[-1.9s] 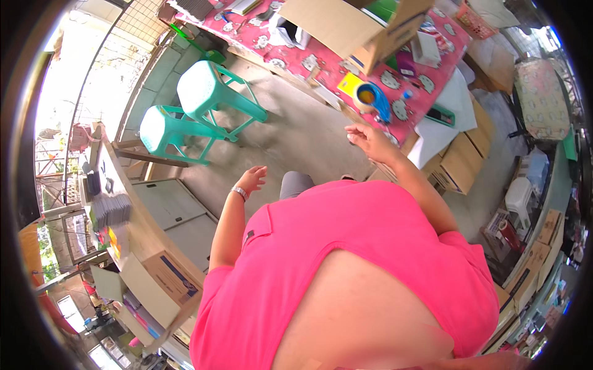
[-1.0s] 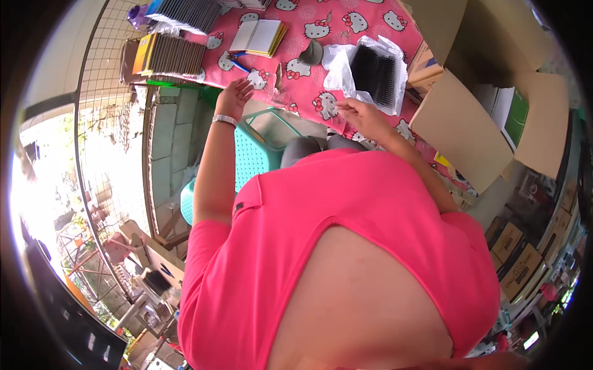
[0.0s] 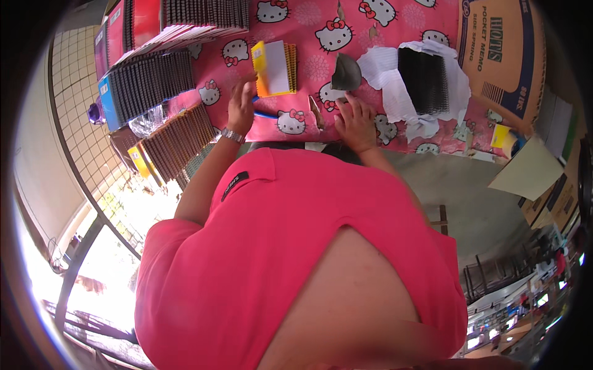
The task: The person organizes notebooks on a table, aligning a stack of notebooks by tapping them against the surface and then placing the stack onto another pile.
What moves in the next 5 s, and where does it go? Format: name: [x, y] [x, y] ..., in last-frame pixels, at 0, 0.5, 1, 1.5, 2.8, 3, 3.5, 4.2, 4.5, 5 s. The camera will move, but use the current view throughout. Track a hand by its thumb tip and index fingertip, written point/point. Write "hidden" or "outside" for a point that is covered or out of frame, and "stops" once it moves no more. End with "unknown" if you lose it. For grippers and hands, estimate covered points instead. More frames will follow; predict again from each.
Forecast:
small bunch of yellow spiral notebooks: [273, 68] [280, 56] [264, 121] [250, 134] [238, 129] [233, 132] [242, 123] [239, 138] [238, 122] [214, 143]
single yellow spiral notebook: hidden hidden [269, 119] [269, 119] [269, 119] [269, 119] [284, 82] [231, 138] [242, 131] [244, 164]
blue-handled pliers: [259, 108] [259, 108] [259, 108] [259, 108] [259, 108] [267, 131] [246, 173] stops
black spiral coil: hidden hidden hidden hidden [306, 79] [306, 79] [309, 66] [255, 112] [258, 105] [260, 132]
left hand: [252, 86]/[254, 77] [280, 53]/[269, 46] [255, 112]/[259, 97] [245, 120]/[248, 100] [231, 123]/[244, 104] [225, 122]/[238, 110] [239, 111]/[249, 102] [240, 113]/[247, 101] [240, 104]/[233, 93] [251, 117]/[246, 104]
right hand: [337, 117]/[340, 102] [343, 111]/[347, 97] [296, 126]/[300, 110] [278, 133]/[274, 125] [283, 123]/[277, 101] [274, 121]/[279, 105] [307, 70]/[321, 59] [254, 113]/[262, 98] [258, 105]/[266, 87] [267, 129]/[263, 116]

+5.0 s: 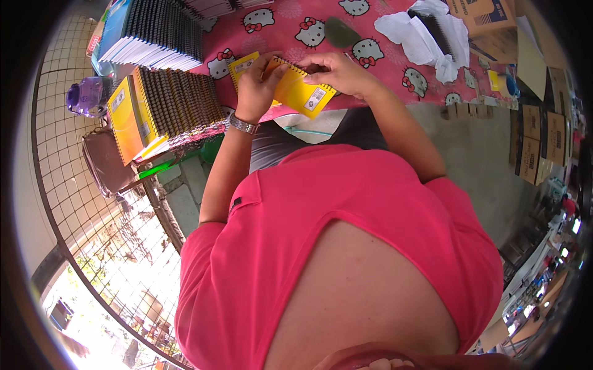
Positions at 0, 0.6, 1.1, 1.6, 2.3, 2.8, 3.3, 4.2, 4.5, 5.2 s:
single yellow spiral notebook: [298, 90] [290, 95] [281, 85] [283, 75] [285, 64] [287, 63] [308, 101] [304, 73] [316, 85] [306, 86]
blue-handled pliers: [306, 95] [306, 95] [306, 95] [348, 67] [280, 82] [284, 82] [297, 81] [366, 62] stops
black spiral coil: [302, 73] [286, 77] [282, 66] [280, 58] [285, 53] [287, 52] hidden hidden [314, 69] hidden
left hand: [283, 67]/[276, 55] [266, 82]/[270, 78] [251, 81]/[255, 79] [250, 80]/[251, 74] [267, 77]/[268, 71] [268, 77]/[269, 72] [284, 85]/[285, 80] [308, 93]/[306, 84] [294, 75]/[294, 71] [292, 90]/[288, 82]
right hand: [304, 81]/[295, 71] [280, 81]/[280, 72] [310, 69]/[308, 58] [335, 77]/[340, 60] [293, 95]/[291, 73] [290, 97]/[291, 75] [316, 80]/[297, 73] [305, 67]/[310, 62] [315, 71]/[313, 58] [313, 76]/[319, 73]

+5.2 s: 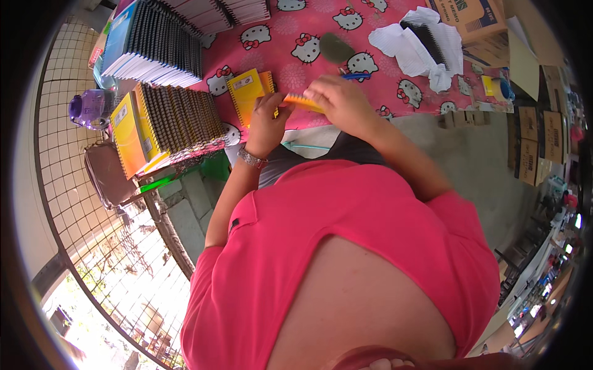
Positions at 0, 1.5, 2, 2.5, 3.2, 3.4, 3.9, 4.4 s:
single yellow spiral notebook: [304, 103] [338, 105] [334, 105] [336, 99] [335, 93] [330, 90] [253, 136] [250, 165]
gray-green rubber pad: [336, 48] [337, 84] [345, 74] [335, 61] [324, 45] [402, 57] stops
black spiral coil: hidden [337, 96] [319, 89] [315, 79] [293, 53] [293, 55] [296, 62] hidden
left hand: [291, 105]/[287, 97] [320, 96]/[322, 91] [314, 94]/[316, 88] [313, 88]/[316, 82] [307, 77]/[317, 71] [303, 68]/[313, 64] [256, 97]/[280, 103] [259, 132]/[269, 137]
right hand: [310, 91]/[317, 89] [350, 88]/[335, 84] [348, 79]/[327, 66] [340, 63]/[315, 52] [340, 35]/[316, 32] [338, 41]/[325, 26] [299, 69]/[295, 57] [52, 134]/[43, 139]

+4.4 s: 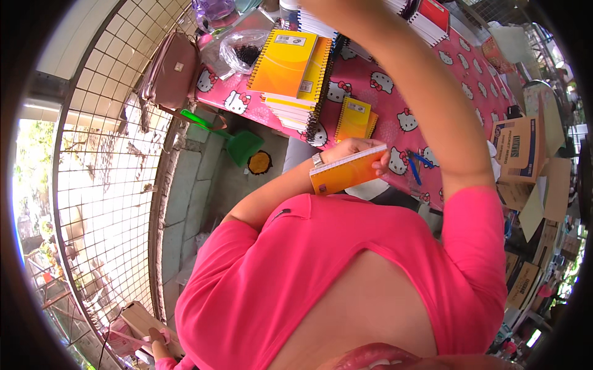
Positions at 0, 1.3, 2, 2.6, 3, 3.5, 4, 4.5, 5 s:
single yellow spiral notebook: [348, 170] [392, 160] [416, 166] [386, 156] [385, 154] [386, 152] [384, 155] stops
gray-green rubber pad: [461, 166] [461, 166] [461, 166] [461, 166] [461, 166] [461, 166] [461, 166] [449, 160] [419, 171]
left hand: [377, 154]/[379, 162] [377, 154]/[382, 147] [405, 160]/[416, 158] [399, 174]/[395, 163] [397, 175]/[399, 165] [396, 172]/[398, 163] [393, 174]/[399, 168] [390, 173]/[394, 162] [387, 172]/[391, 162]
right hand: outside [395, 163]/[405, 154] [452, 149]/[451, 147] [484, 163]/[489, 158] [410, 181]/[412, 175] [406, 181]/[409, 174] [410, 174]/[411, 170] [440, 159]/[446, 158] [419, 183]/[411, 169]

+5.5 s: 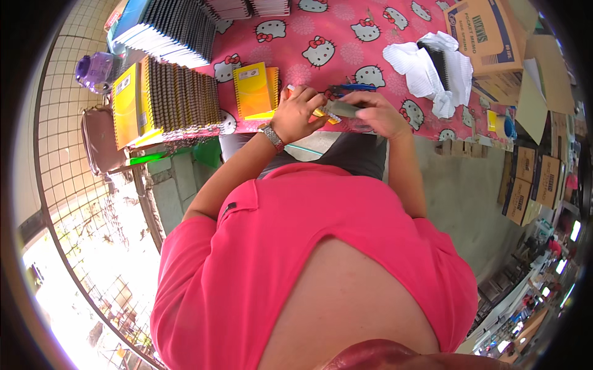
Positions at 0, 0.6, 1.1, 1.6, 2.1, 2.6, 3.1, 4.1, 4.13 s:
single yellow spiral notebook: [315, 106] [319, 108] [320, 109] [321, 106] [318, 94] [322, 88] [308, 84] [262, 92] [263, 91]
blue-handled pliers: [350, 89] [350, 89] [350, 89] [350, 89] [350, 89] [311, 108] [327, 122] [304, 119] [304, 118]
gray-green rubber pad: [344, 109] [342, 102] [324, 99] [319, 95] [412, 80] stops
black spiral coil: hidden [327, 108] [324, 109] [326, 106] [318, 89] [320, 80] [308, 83] [279, 92] [280, 91]
left hand: [325, 119]/[324, 103] [318, 111]/[320, 97] [309, 107]/[309, 94] [307, 102]/[304, 91] [295, 97]/[294, 90] [295, 94]/[296, 85] [277, 93]/[282, 84] [274, 94]/[264, 71] [273, 94]/[263, 71]
right hand: [365, 116]/[351, 103] [361, 105]/[346, 97] [337, 100]/[325, 94] [340, 94]/[329, 85] [353, 112]/[361, 88] [315, 125]/[321, 95] [331, 130]/[327, 112] [309, 126]/[297, 107] [309, 126]/[297, 107]

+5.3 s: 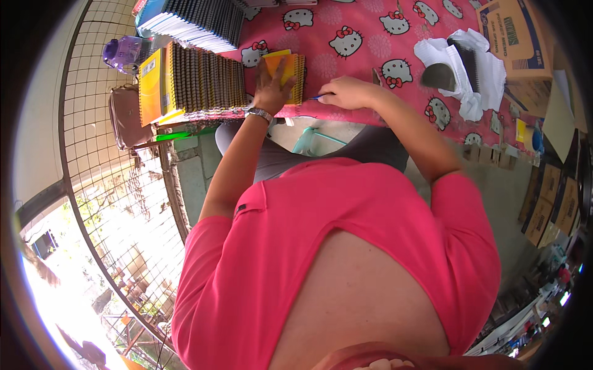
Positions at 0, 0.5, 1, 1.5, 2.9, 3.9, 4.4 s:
small bunch of yellow spiral notebooks: [277, 57] [277, 57] [277, 57] [256, 91] [96, 100] [125, 135] [177, 115]
single yellow spiral notebook: [285, 79] [285, 76] [287, 75] [301, 84] [106, 76] hidden hidden
blue-handled pliers: [321, 95] [321, 102] [332, 102] [316, 73] [181, 16] [231, 18] [264, 45]
left hand: [295, 80]/[282, 57] [304, 89]/[284, 57] [305, 88]/[286, 57] [290, 72]/[289, 70] [88, 81]/[99, 52] [137, 91]/[151, 82] [222, 39]/[241, 34]
right hand: [321, 101]/[321, 94] [331, 114]/[319, 92] [318, 98]/[331, 105] [315, 84]/[320, 71] outside [223, 28]/[233, 11] [263, 43]/[267, 28]

